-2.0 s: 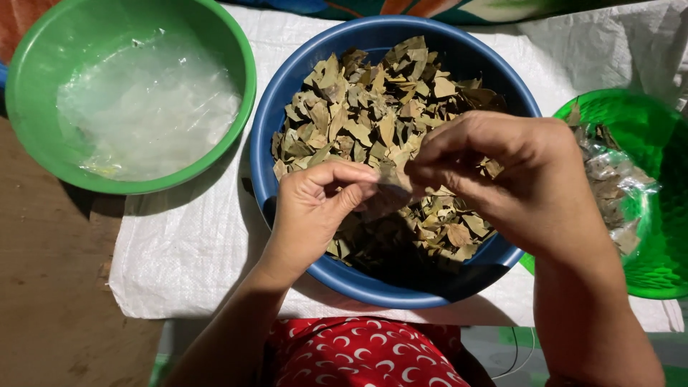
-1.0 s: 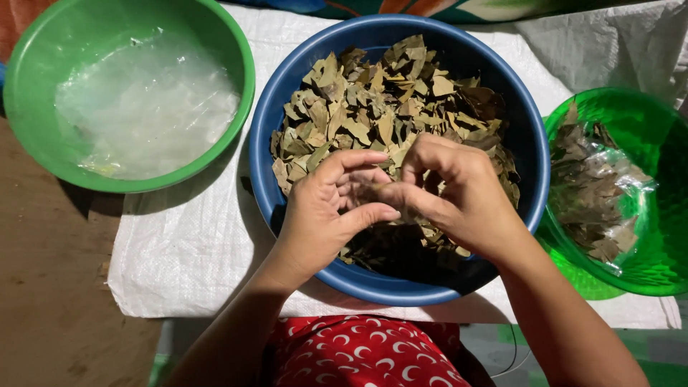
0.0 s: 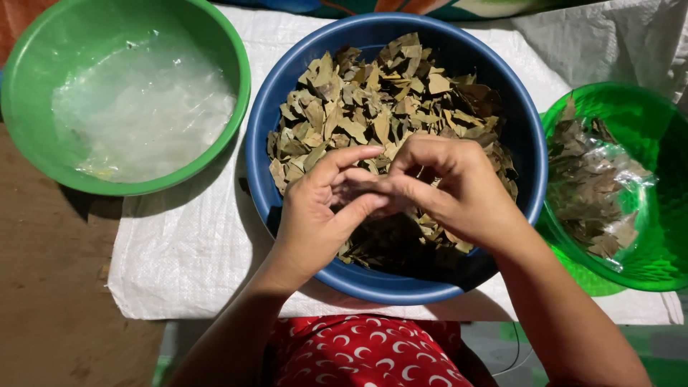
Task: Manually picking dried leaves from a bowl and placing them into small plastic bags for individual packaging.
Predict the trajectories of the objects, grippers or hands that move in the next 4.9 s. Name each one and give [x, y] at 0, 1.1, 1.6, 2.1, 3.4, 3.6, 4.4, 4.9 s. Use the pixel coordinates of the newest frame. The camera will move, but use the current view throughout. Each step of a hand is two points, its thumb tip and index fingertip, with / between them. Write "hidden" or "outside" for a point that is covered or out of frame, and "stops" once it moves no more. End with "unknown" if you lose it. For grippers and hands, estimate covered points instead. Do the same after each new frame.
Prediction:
small clear plastic bag of leaves: [378, 198] [377, 190] [372, 195] [373, 195] [377, 189] [359, 174] [367, 177] [376, 192]
long olive dried leaf: hidden [425, 144] [415, 146] [410, 152] [385, 174] hidden hidden hidden
dark green dried leaf: hidden hidden hidden hidden hidden hidden [426, 136] [406, 172]
left hand: [382, 199]/[380, 154] [358, 173]/[355, 175] [360, 179]/[359, 177] [358, 180]/[362, 178] [360, 182]/[361, 176] [344, 168]/[342, 162] [356, 176]/[356, 158] [372, 191]/[371, 168]
right hand: [380, 183]/[394, 190] [438, 138]/[451, 98] [441, 131]/[447, 117] [444, 138]/[448, 125] [408, 161]/[400, 149] [417, 198]/[396, 181] [442, 149]/[437, 137] [434, 174]/[437, 168]

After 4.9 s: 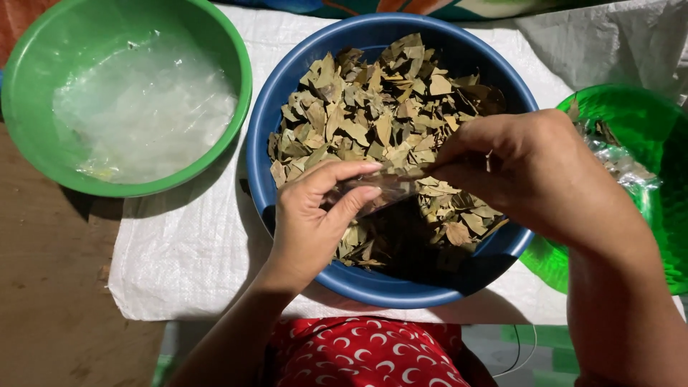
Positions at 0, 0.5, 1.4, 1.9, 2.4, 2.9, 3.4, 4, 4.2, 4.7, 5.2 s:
small clear plastic bag of leaves: [378, 193] [378, 192] [372, 211] [378, 196] [375, 196] [386, 208] [388, 198] [378, 182] [378, 186] [384, 193] [378, 193]
dark green dried leaf: [409, 173] [389, 179] hidden hidden hidden hidden hidden hidden hidden hidden hidden
brown dried leaf: hidden hidden hidden hidden hidden hidden hidden [450, 167] [432, 163] [395, 176] [382, 183]
left hand: [374, 193]/[373, 170] [382, 197]/[381, 169] [367, 189]/[372, 176] [377, 189]/[378, 191] [368, 184]/[365, 186] [382, 197]/[381, 196] [372, 189]/[380, 194] [369, 188]/[376, 169] [374, 191]/[383, 173] stops
right hand: [437, 175]/[439, 169] [411, 185]/[382, 176] [386, 200]/[372, 187] [359, 237]/[352, 211] [382, 218]/[369, 189] [413, 205]/[416, 189] [450, 192]/[439, 185] [463, 178]/[465, 166] [439, 174]/[439, 161] [406, 191]/[394, 177] [382, 193]/[395, 183]

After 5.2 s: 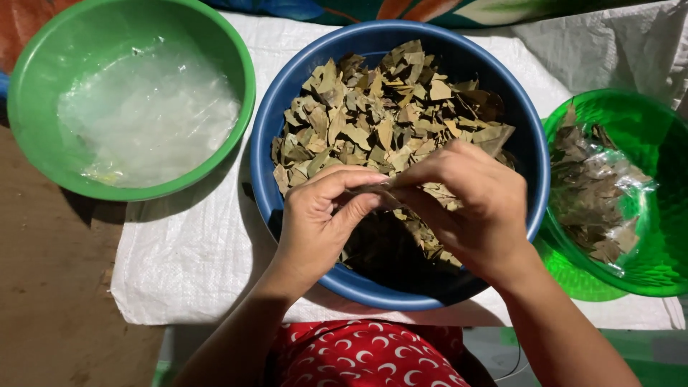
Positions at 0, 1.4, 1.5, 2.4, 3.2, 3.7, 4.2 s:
small clear plastic bag of leaves: [381, 197] [378, 211] [385, 209] [380, 211] [385, 205] [383, 201] [375, 202]
left hand: [380, 197]/[383, 179] [374, 193]/[370, 195] [382, 197]/[377, 192] [373, 193]/[371, 197] [385, 205]/[401, 199] [390, 207]/[394, 204] [387, 209]/[393, 189]
right hand: [384, 196]/[398, 187] [385, 212]/[380, 195] [382, 202]/[379, 180] [438, 203]/[412, 200] [422, 184]/[417, 157] [405, 216]/[414, 208] [402, 212]/[401, 205]

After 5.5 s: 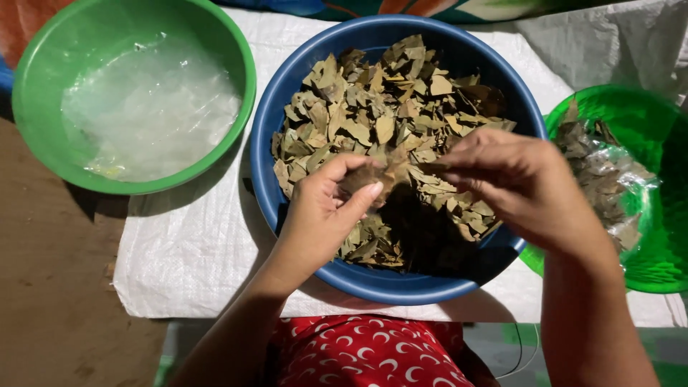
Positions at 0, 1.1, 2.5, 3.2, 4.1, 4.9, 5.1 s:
small clear plastic bag of leaves: [373, 181] [382, 199] [358, 170] [371, 180] [381, 192] [368, 182] [371, 181]
small dark dried leaf: [432, 168] [397, 193] hidden hidden hidden hidden hidden
left hand: [375, 193]/[383, 174] [392, 214]/[399, 198] [357, 170]/[363, 162] [377, 192]/[375, 167] [385, 205]/[394, 177] [375, 192]/[379, 177] [378, 190]/[381, 176]
right hand: [449, 184]/[438, 171] [396, 199]/[410, 187] [415, 180]/[398, 165] [421, 201]/[413, 170] [447, 192]/[435, 183] [438, 219]/[402, 201] [412, 211]/[408, 209]

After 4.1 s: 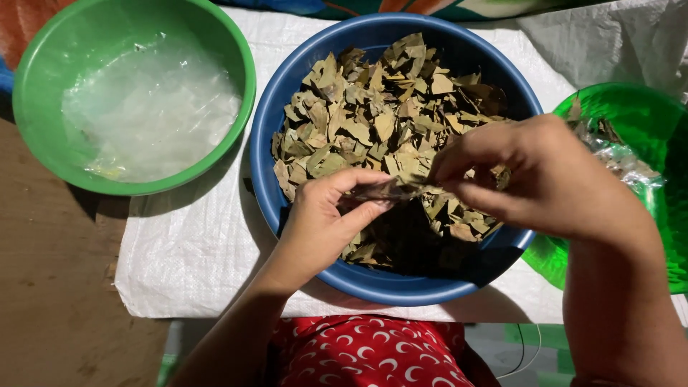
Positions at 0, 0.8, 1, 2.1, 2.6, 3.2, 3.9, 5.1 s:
small clear plastic bag of leaves: [382, 191] [368, 182] [371, 181] [377, 188] [378, 190] [383, 189] [378, 193] [370, 190]
small olive dried leaf: hidden hidden hidden [395, 166] [405, 163] [406, 176] hidden hidden
left hand: [386, 205]/[394, 177] [375, 192]/[379, 177] [378, 189]/[381, 175] [385, 202]/[387, 177] [371, 194]/[385, 176] [374, 201]/[389, 175] [376, 184]/[385, 171] [364, 176]/[374, 179]
right hand: [448, 191]/[435, 182] [439, 219]/[403, 200] [413, 210]/[408, 208] [427, 163]/[405, 161] [427, 170]/[425, 164] [425, 176]/[424, 168] [393, 201]/[380, 178] [386, 194]/[380, 182]

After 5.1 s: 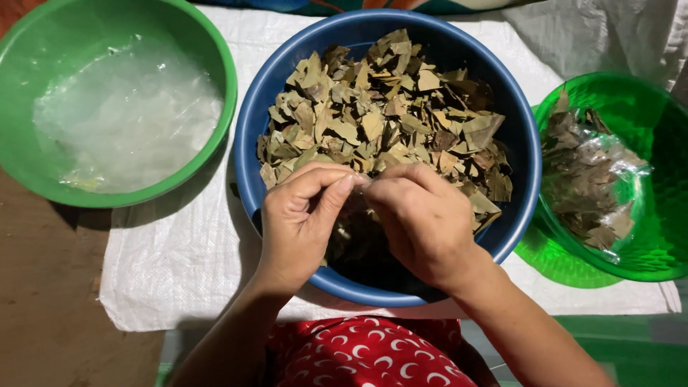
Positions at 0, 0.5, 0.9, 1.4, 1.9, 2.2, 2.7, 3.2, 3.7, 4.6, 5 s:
small clear plastic bag of leaves: [358, 193] [407, 173] hidden hidden hidden hidden hidden hidden hidden hidden hidden
broad olive-brown dried leaf: [482, 129] [482, 129] [482, 129] [482, 129] [463, 150] [453, 161] [436, 180] [407, 191] [419, 182] [419, 183] [441, 181]
small empty clear plastic bag: hidden hidden hidden hidden hidden hidden hidden hidden [288, 96] [389, 169] [362, 169]
left hand: [351, 179]/[362, 181] [371, 213]/[367, 167] [370, 224]/[368, 193] [373, 227]/[367, 197] [375, 229]/[369, 198] [372, 228]/[368, 200] [146, 56]/[154, 49] [131, 55]/[138, 46] [273, 71]/[254, 11] [379, 164]/[370, 160] [358, 158]/[357, 173]
right hand: [374, 197]/[368, 186] [451, 186]/[442, 178] unknown

